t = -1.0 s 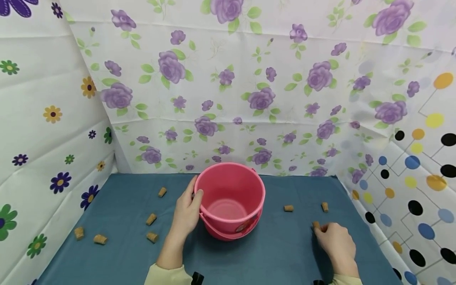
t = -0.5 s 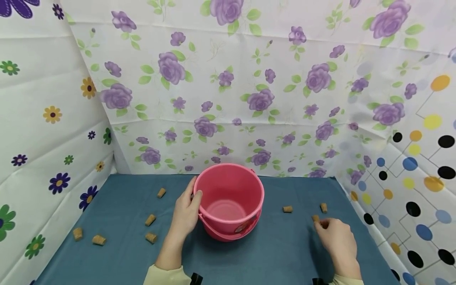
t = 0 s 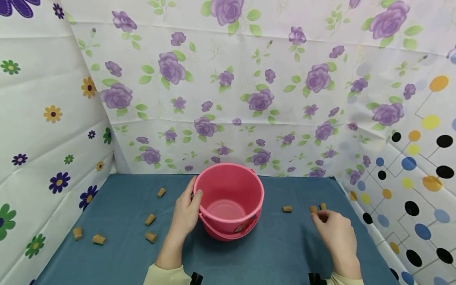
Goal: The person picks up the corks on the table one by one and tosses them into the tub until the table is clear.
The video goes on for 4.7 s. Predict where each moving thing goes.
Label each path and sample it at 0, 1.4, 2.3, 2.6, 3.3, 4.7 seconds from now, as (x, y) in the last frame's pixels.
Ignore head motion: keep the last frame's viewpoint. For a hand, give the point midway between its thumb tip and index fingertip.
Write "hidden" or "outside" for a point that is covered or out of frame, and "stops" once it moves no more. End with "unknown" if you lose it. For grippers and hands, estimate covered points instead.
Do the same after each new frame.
small brown cork: (313, 209) (280, 184) (256, 181) (249, 184) (239, 189) hidden
right hand: (308, 213) (277, 187) (252, 184) (247, 188) (237, 192) (239, 189)

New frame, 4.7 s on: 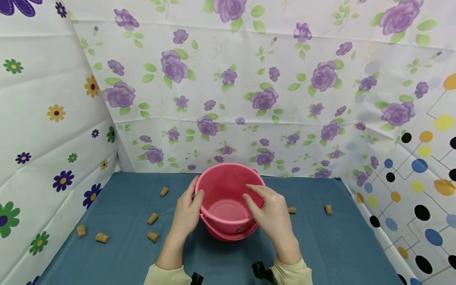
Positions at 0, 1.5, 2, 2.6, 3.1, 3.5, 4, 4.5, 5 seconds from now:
right hand: (241, 190) (247, 191) (258, 192) (272, 193) (280, 196) (289, 200) (298, 207) (308, 215) (319, 217)

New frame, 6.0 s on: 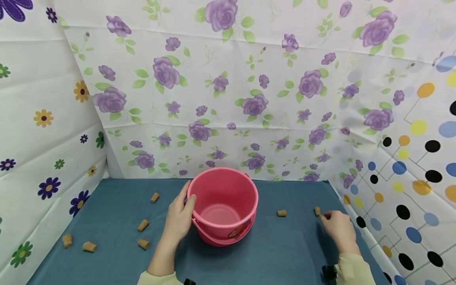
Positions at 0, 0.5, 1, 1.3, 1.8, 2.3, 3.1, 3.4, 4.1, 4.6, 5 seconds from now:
small brown cork: (317, 211) (317, 211) (317, 211) (317, 211) (316, 211) (317, 211) (316, 211) (312, 208) (304, 200) (297, 194) (289, 188)
right hand: (316, 214) (314, 213) (312, 213) (313, 215) (313, 215) (314, 216) (312, 213) (308, 210) (300, 203) (294, 197) (287, 190)

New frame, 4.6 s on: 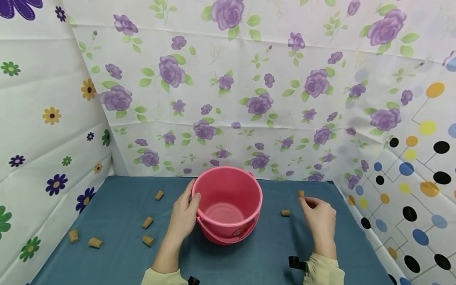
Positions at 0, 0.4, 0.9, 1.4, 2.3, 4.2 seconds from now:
small brown cork: (301, 194) (294, 188) (280, 184) (279, 184) (266, 186) (229, 205)
right hand: (298, 197) (292, 190) (278, 186) (277, 187) (264, 190) (251, 192)

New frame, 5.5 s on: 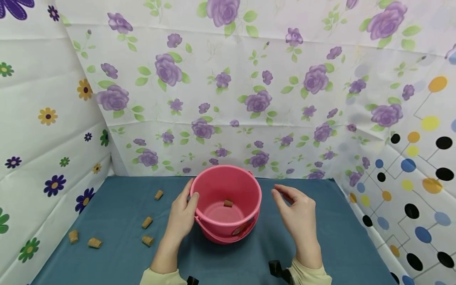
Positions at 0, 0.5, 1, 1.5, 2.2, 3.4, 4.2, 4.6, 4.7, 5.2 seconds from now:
right hand: (270, 187) (268, 189) (276, 193) (284, 196) (285, 204) (281, 212) stops

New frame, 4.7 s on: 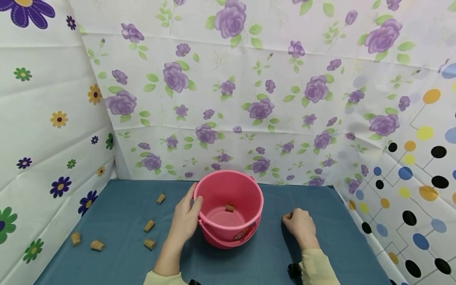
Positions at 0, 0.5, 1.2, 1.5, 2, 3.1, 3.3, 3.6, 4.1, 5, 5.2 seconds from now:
small brown cork: (288, 216) (289, 213) (287, 206) (286, 202) (281, 197) (261, 188) (254, 189) (243, 191) (231, 195) (230, 195) hidden
right hand: (284, 219) (282, 217) (280, 206) (277, 202) (274, 196) (254, 190) (247, 192) (237, 195) (225, 199) (224, 198) (228, 194)

